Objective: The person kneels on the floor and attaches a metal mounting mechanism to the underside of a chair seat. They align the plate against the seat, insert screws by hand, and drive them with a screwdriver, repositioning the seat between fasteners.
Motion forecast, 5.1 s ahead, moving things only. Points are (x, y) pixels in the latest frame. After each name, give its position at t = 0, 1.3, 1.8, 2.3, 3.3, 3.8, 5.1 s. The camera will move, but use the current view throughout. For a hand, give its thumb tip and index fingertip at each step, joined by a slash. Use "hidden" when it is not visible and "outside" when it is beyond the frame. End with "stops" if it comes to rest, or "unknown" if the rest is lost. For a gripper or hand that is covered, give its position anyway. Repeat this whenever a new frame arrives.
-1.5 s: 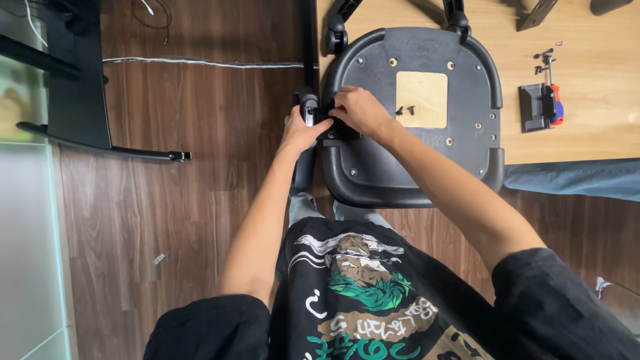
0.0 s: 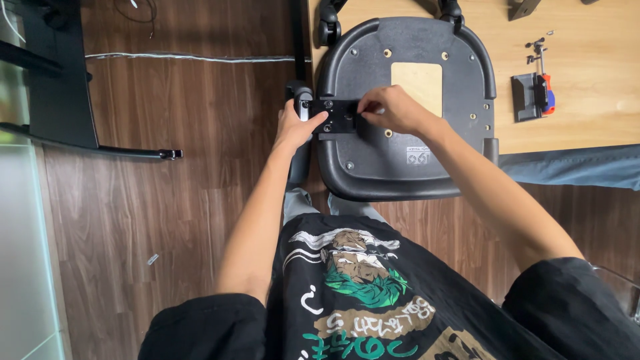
small dark screw: (403, 104) (403, 104) (403, 104) (403, 104) (403, 104) (403, 104) (342, 122)
right hand: (367, 115)/(363, 107) (352, 115)/(349, 113) (349, 120)/(353, 114) (351, 120)/(354, 110) (348, 115)/(355, 113) (345, 114)/(358, 119) (349, 129)/(347, 119)

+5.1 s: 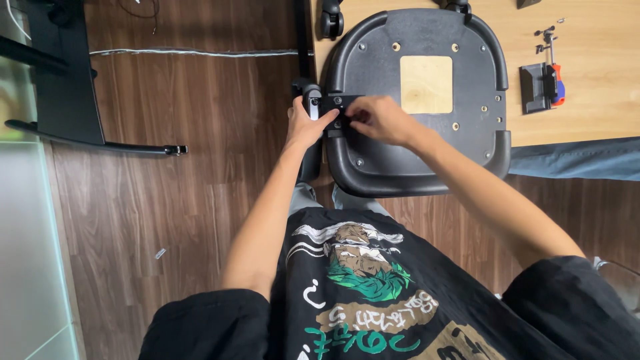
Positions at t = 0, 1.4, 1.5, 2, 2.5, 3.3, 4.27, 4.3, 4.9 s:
black armrest with metal mounting plate: (313, 111) (314, 111) (314, 111) (314, 116) (315, 121) (314, 125) stops
left hand: (337, 113)/(303, 96) (336, 115)/(304, 95) (335, 115)/(304, 95) (355, 102)/(324, 89) (356, 100)/(326, 98) (354, 93)/(322, 99) (352, 95)/(321, 105) stops
right hand: (356, 124)/(354, 113) (341, 128)/(340, 119) (344, 127)/(343, 119) (345, 128)/(343, 121) (341, 139)/(345, 132) (338, 142)/(346, 132) (341, 143)/(340, 134) (341, 143)/(340, 133) (346, 148)/(333, 137)

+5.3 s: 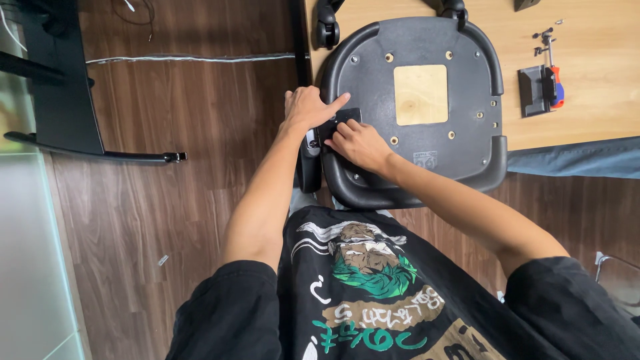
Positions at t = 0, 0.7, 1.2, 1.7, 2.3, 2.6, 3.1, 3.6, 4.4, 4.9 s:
black armrest with metal mounting plate: (311, 131) (311, 130) (311, 127) (307, 121) (308, 122) (309, 119) stops
left hand: (348, 99)/(318, 106) (349, 98)/(320, 107) (340, 89)/(314, 100) (315, 101)/(317, 114) (325, 115)/(323, 119) (325, 112)/(323, 116) (325, 110)/(322, 118) (325, 110)/(323, 117) (325, 112)/(299, 112) (334, 118)/(296, 106)
right hand: (329, 145)/(342, 142) (332, 144)/(334, 132) (331, 143)/(334, 135) (333, 135)/(333, 128) (336, 138)/(336, 132) (339, 134)/(337, 127) (336, 136)/(335, 131) (334, 137)/(334, 132) (349, 122)/(356, 114) (348, 119)/(357, 113)

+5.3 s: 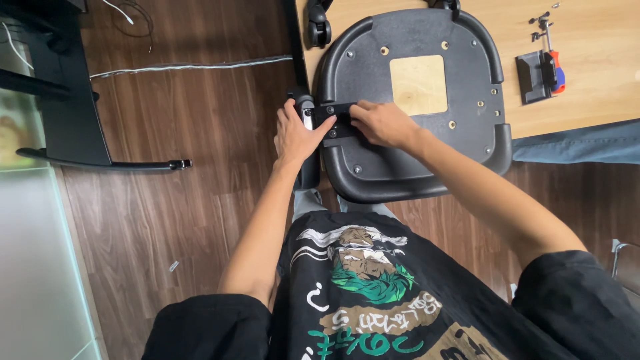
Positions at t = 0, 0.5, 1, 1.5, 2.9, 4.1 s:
black armrest with metal mounting plate: (307, 121) (339, 121) (339, 121) (339, 121) (360, 109) (334, 114)
orange and blue screwdriver: (555, 63) (555, 63) (555, 63) (531, 68) (424, 71) (364, 70)
left hand: (333, 120)/(292, 100) (371, 87)/(360, 72) (522, 92)/(526, 77) (517, 97)/(522, 79) (362, 99)/(361, 84) (359, 105)/(352, 92)
right hand: (354, 125)/(355, 117) (370, 108)/(381, 116) (535, 79)/(531, 87) (542, 82)/(546, 77) (430, 66)/(441, 41) (361, 79)/(367, 64)

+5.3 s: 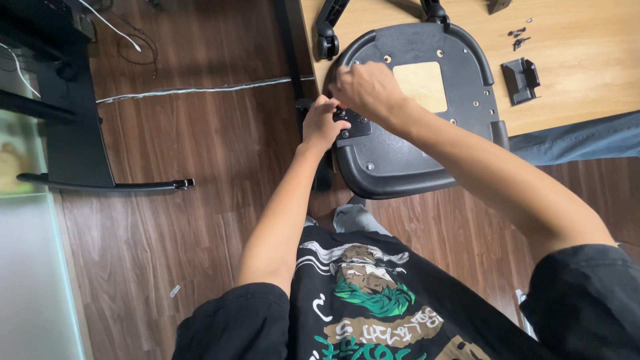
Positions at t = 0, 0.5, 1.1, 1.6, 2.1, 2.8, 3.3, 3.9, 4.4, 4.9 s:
orange and blue screwdriver: (342, 102) (343, 101) (345, 102) (347, 101) (344, 102) (346, 103) (369, 113) (363, 120) stops
left hand: (348, 126)/(342, 107) (347, 125)/(339, 101) (348, 127)/(340, 98) (350, 127)/(342, 100) (349, 129)/(344, 98) (351, 130)/(346, 107) (347, 139)/(335, 108) stops
right hand: (342, 98)/(343, 94) (344, 99)/(341, 78) (331, 90)/(350, 79) (343, 95)/(342, 81) (335, 110)/(336, 86) (331, 97)/(347, 83) (361, 111)/(371, 97) (356, 125)/(368, 109) (352, 128)/(361, 111) (356, 126)/(367, 111)

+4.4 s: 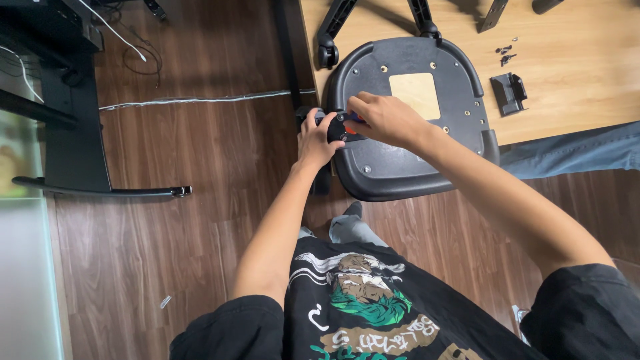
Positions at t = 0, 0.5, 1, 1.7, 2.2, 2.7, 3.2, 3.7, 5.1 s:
left hand: (343, 146)/(334, 113) (343, 147)/(334, 113) (342, 147)/(333, 113) (342, 146)/(333, 113) (342, 148)/(334, 115) (346, 143)/(338, 114) (355, 132)/(356, 116) (369, 132)/(358, 110) (357, 155)/(344, 129)
right hand: (348, 128)/(356, 113) (351, 126)/(361, 112) (353, 124)/(359, 108) (348, 116)/(358, 102) (337, 129)/(351, 101) (345, 128)/(345, 107) (345, 119)/(354, 100) (348, 118)/(355, 102) (349, 130)/(359, 109)

